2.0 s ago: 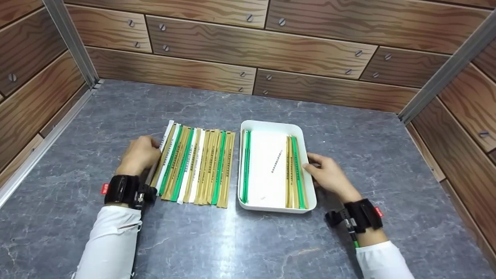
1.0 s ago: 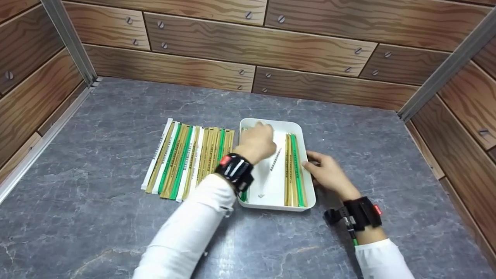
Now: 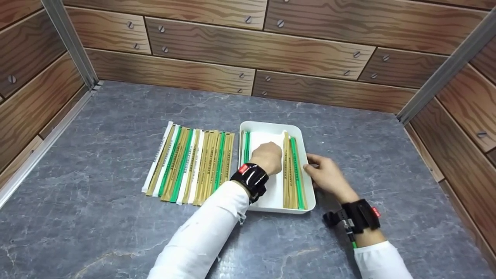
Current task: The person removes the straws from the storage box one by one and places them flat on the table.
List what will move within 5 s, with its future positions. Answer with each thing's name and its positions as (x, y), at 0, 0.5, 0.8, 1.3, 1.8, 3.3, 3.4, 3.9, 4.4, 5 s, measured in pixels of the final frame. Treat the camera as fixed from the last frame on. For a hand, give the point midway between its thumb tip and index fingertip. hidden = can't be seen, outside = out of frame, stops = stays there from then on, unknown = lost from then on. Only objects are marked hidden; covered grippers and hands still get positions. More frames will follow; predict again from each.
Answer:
white paper-wrapped straw: (273, 164) (269, 150) (253, 129) (175, 124) (150, 147) (153, 153) stops
left hand: (280, 164) (277, 154) (260, 132) (187, 126) (159, 150) (164, 151) (168, 146) (236, 133) (287, 160) (283, 165)

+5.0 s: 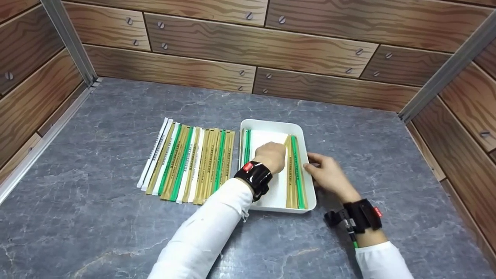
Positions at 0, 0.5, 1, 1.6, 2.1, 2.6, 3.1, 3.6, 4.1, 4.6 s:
brown paper-wrapped straw: (282, 166) (272, 149) (231, 126) (152, 136) (145, 147) (148, 150) stops
left hand: (284, 164) (278, 151) (242, 128) (165, 132) (156, 148) (160, 150) (161, 150) (198, 130) (271, 143) (298, 168)

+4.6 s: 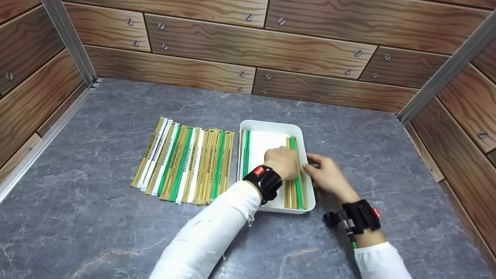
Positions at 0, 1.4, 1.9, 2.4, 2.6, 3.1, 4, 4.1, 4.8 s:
brown paper-wrapped straw: (288, 173) (208, 119) (144, 133) (141, 147) (142, 148) stops
left hand: (297, 169) (221, 122) (160, 130) (151, 146) (154, 148) (157, 148) (202, 126) (217, 126) (288, 155)

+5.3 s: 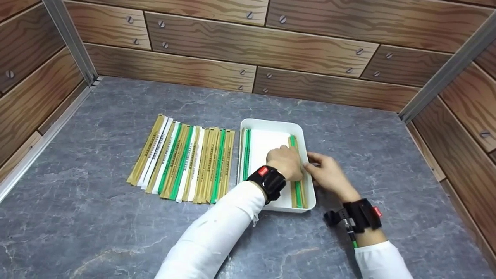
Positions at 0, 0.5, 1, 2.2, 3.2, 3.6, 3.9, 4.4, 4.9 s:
green paper-wrapped straw: (297, 172) (281, 164) (275, 142) (138, 137) (141, 146) stops
brown paper-wrapped straw: (294, 188) (280, 168) stops
left hand: (300, 168) (292, 167) (279, 145) (147, 139) (150, 149) (151, 149) (161, 140) (245, 129) (288, 158)

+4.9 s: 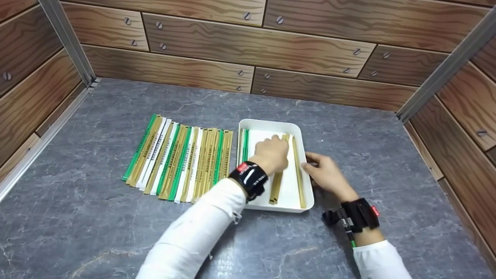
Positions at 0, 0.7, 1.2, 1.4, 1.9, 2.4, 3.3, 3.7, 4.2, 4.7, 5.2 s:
brown paper-wrapped straw: (277, 174) (274, 164) (271, 157) (265, 145) (212, 121) (142, 127) (133, 146) stops
brown paper-wrapped straw: (280, 174) (274, 167) (271, 168) stops
left hand: (286, 158) (284, 168) (280, 159) (274, 149) (227, 123) (153, 129) (144, 149) (146, 150) (147, 150) (176, 130) (258, 136)

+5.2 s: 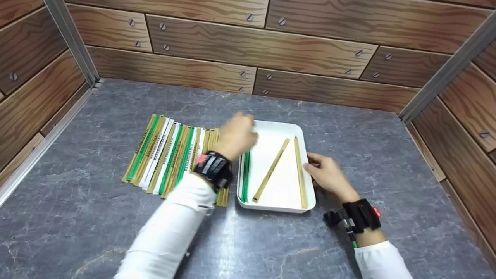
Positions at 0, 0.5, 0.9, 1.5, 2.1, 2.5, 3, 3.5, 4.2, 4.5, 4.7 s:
brown paper-wrapped straw: (271, 170) (271, 170) (273, 166) (267, 144) (193, 121) (145, 127) (129, 144) (134, 148) stops
left hand: (260, 136) (282, 167) (279, 169) (270, 150) (203, 125) (156, 129) (137, 145) (143, 150) (146, 148) stops

